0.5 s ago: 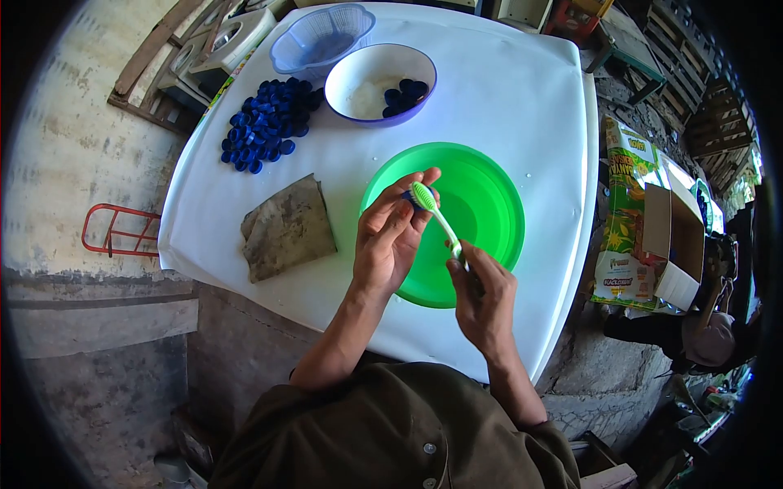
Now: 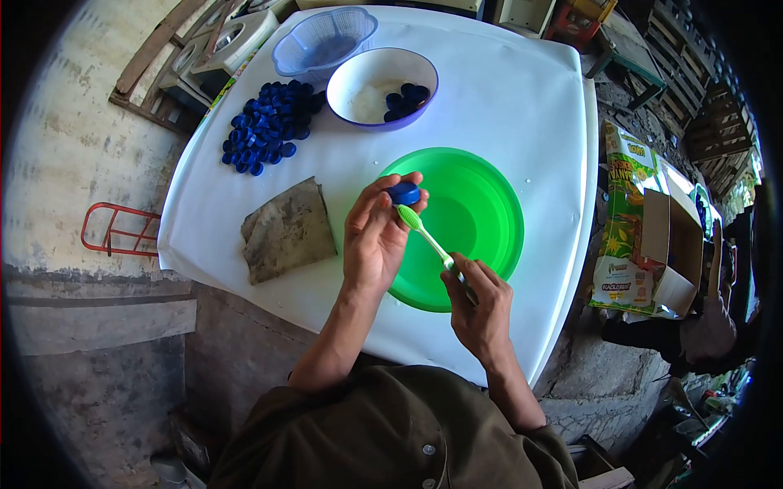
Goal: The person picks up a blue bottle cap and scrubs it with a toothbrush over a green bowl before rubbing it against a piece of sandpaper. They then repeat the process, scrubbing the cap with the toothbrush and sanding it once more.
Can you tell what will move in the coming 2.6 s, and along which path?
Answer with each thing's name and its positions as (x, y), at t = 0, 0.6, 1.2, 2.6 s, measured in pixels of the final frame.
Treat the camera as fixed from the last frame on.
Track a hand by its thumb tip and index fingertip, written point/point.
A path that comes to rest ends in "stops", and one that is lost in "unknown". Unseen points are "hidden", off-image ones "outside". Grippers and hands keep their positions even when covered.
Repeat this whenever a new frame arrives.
blue bottle cap: (404, 193) (407, 204) (410, 198) (439, 162)
green and white toothbrush: (437, 249) (445, 234) (451, 241) (467, 216)
left hand: (380, 199)/(395, 176) (387, 207)/(402, 181) (385, 202)/(405, 172) (428, 166)/(442, 150)
right hand: (447, 275)/(451, 256) (450, 268)/(455, 247) (454, 276)/(460, 254) (469, 246)/(475, 235)

